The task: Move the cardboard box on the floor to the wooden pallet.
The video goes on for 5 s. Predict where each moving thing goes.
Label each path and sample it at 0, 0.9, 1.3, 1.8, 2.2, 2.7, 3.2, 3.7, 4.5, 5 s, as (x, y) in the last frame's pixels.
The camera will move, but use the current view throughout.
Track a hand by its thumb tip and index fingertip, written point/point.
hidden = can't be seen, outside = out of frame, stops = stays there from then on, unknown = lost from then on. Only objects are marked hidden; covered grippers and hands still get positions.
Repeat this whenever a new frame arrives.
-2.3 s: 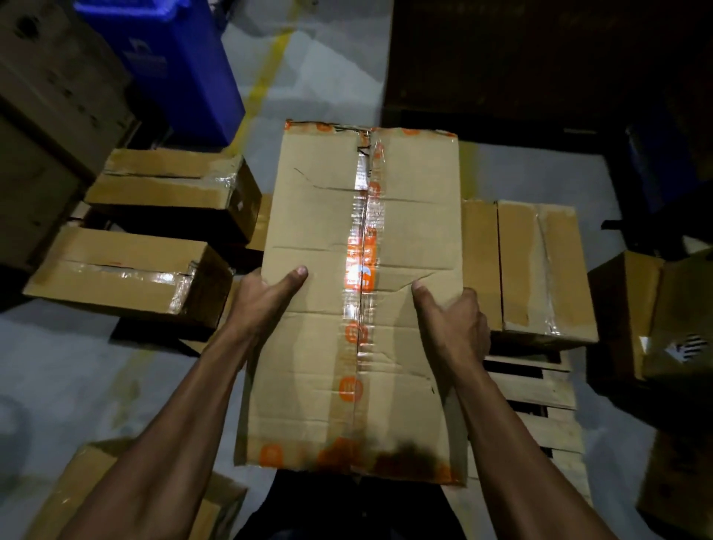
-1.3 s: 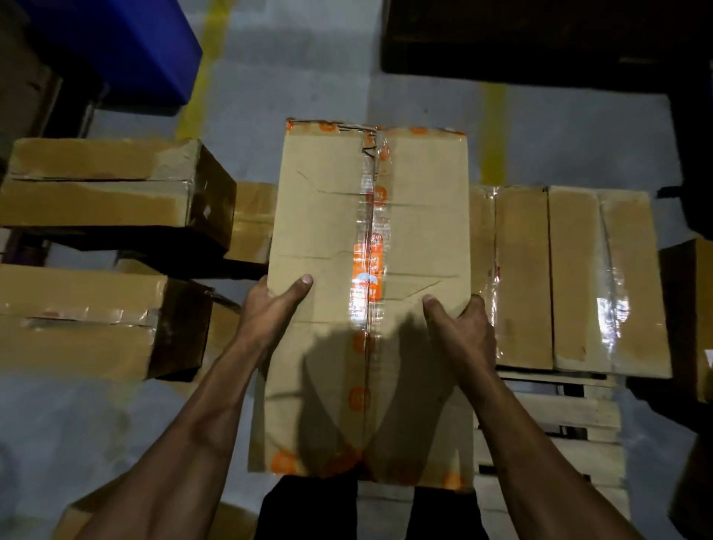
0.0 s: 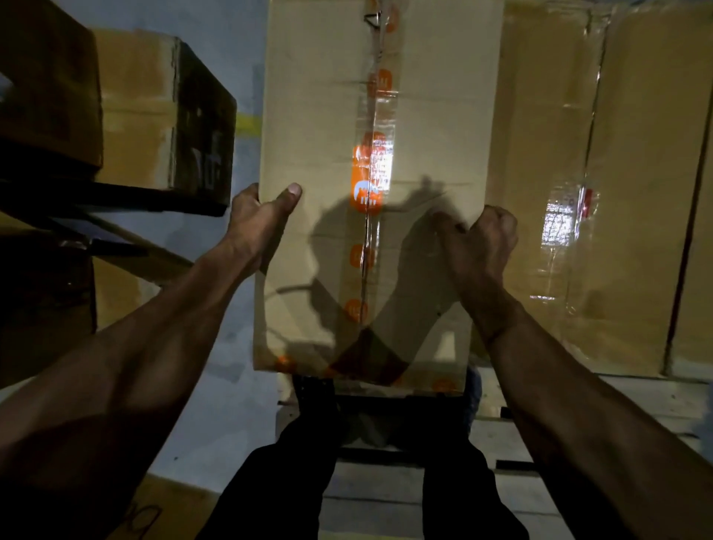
cardboard box with orange-printed tape: (372, 178) (380, 169) (381, 185) (381, 193) (380, 197) (380, 185) (377, 192) stops
left hand: (297, 186)/(289, 187) (332, 279)/(288, 232) (325, 364)/(293, 282) (316, 355)/(295, 279) (313, 352)/(294, 278) (303, 352)/(293, 296) (279, 435)/(262, 399) outside outside outside
right hand: (437, 213)/(471, 212) (439, 350)/(458, 285) (440, 364)/(458, 311) (443, 364)/(457, 311) (443, 361)/(457, 310) (402, 399)/(415, 352) (368, 456)/(380, 407) outside outside outside

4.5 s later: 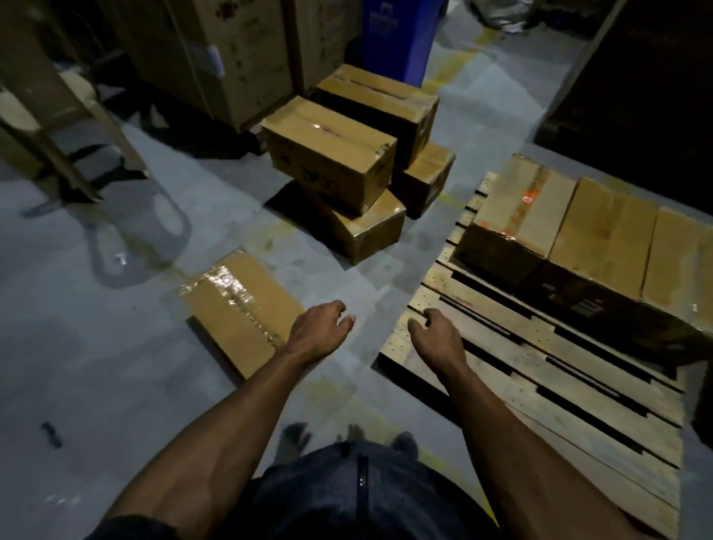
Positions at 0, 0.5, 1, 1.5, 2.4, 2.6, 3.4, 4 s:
brown cardboard box with Flipkart tape: (245, 314) (245, 314) (245, 314) (245, 314) (252, 317) (254, 312) (294, 319) (401, 383)
left hand: (353, 313)/(342, 307) (229, 318)/(223, 323) (210, 282)/(209, 297) (219, 321)/(223, 342) (233, 330)/(229, 346) (235, 323)/(228, 343) (236, 317)/(224, 339) (336, 371)/(314, 391)
right hand: (411, 318)/(425, 310) (293, 308)/(315, 301) (280, 254)/(298, 254) (282, 285)/(300, 285) (274, 301)/(290, 300) (275, 298)/(293, 297) (313, 301)/(342, 304) (462, 411)/(499, 422)

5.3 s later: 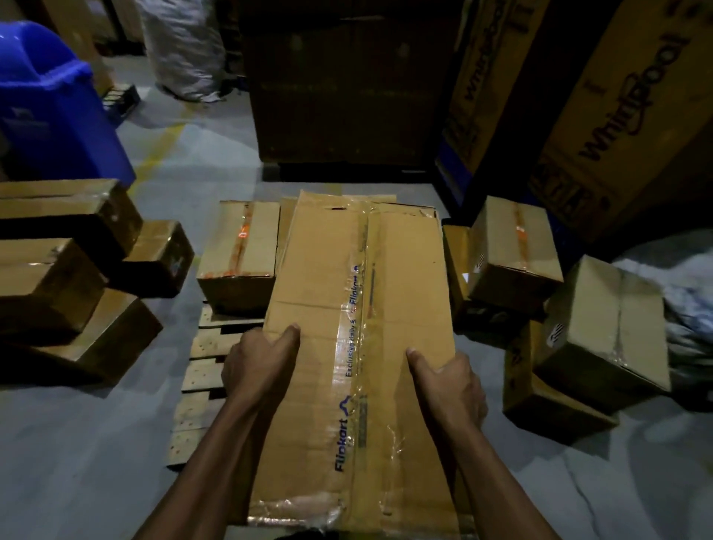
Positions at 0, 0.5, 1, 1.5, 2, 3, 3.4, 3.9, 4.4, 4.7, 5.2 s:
brown cardboard box with Flipkart tape: (359, 356) (381, 326) (404, 329) (404, 350) (398, 335) (396, 332) (397, 330) (397, 331) (397, 329) (391, 336) (391, 336)
left hand: (291, 319)/(275, 341) (332, 291)/(317, 309) (370, 306)/(357, 327) (373, 335)/(362, 353) (369, 337)/(361, 348) (376, 346)/(353, 337) (389, 400)/(368, 380) (382, 410)/(369, 382) (381, 411)/(370, 381) (387, 409)/(370, 391) (414, 395)/(399, 393)
right hand: (412, 346)/(448, 359) (427, 306)/(453, 322) (439, 307)/(458, 315) (433, 338)/(448, 346) (429, 337)/(443, 341) (426, 347)/(440, 334) (432, 386)/(444, 369) (445, 402)/(445, 374) (443, 398)/(445, 372) (446, 394)/(449, 390) (484, 409)/(484, 406)

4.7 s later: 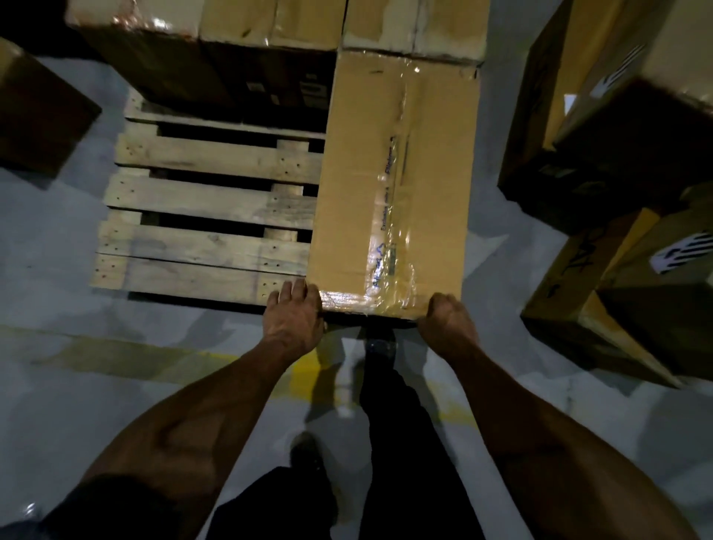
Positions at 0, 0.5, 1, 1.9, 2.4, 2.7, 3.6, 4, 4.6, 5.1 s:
pale cardboard box with clear tape: (666, 289) (666, 289) (666, 289) (666, 289) (666, 289) (666, 289) outside outside outside outside
left hand: (322, 315)/(308, 280) (326, 347)/(314, 324) outside outside outside outside outside outside outside unknown
right hand: (425, 316)/(434, 308) (456, 404)/(462, 386) outside outside outside outside outside outside outside unknown

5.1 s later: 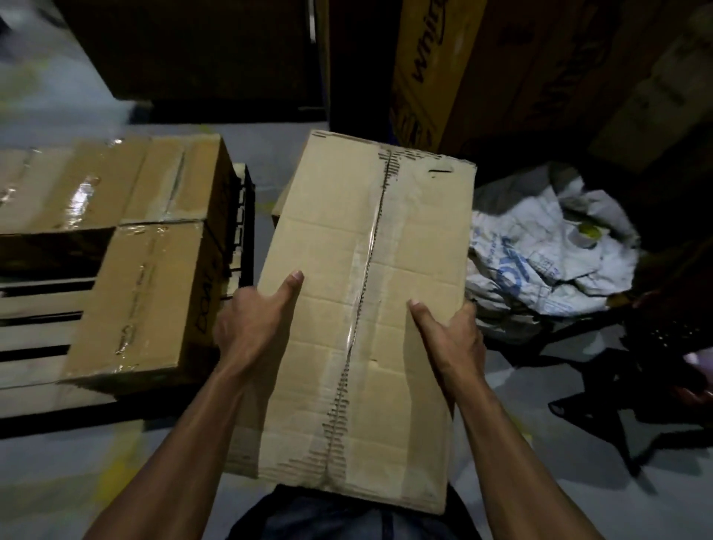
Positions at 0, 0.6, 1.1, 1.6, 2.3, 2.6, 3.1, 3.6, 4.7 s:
pale cardboard box with clear tape: (359, 312) (251, 451) outside outside outside outside outside outside (58, 303)
left hand: (294, 268)/(268, 305) (87, 526)/outside outside outside outside outside outside outside outside
right hand: (416, 299)/(449, 302) (318, 430)/(365, 400) outside/(87, 499) outside outside outside outside outside (46, 292)/(94, 279)

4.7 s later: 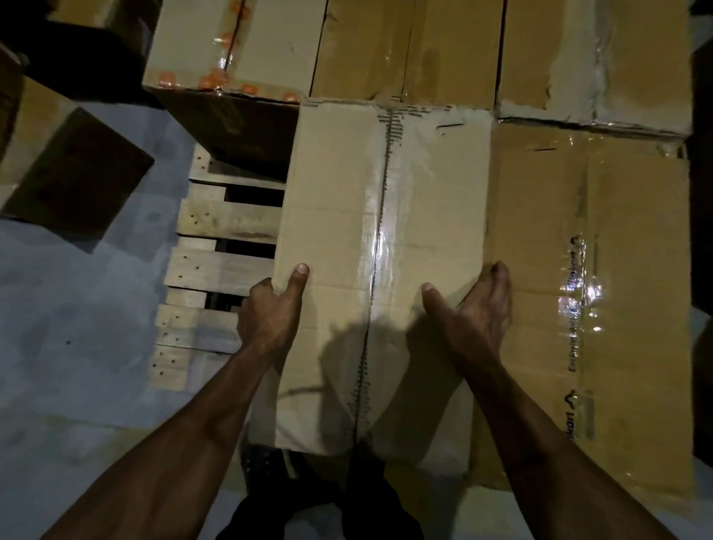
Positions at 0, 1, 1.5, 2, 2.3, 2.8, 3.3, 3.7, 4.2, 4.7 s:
left hand: (300, 261)/(291, 292) (305, 388)/(274, 334) (294, 433)/(273, 359) (297, 428)/(280, 362) (337, 438)/(329, 375) outside/(334, 528) unknown
right hand: (425, 288)/(488, 262) (400, 428)/(451, 378) (410, 449)/(445, 398) (418, 454)/(448, 400) (434, 474)/(450, 415) outside outside unknown

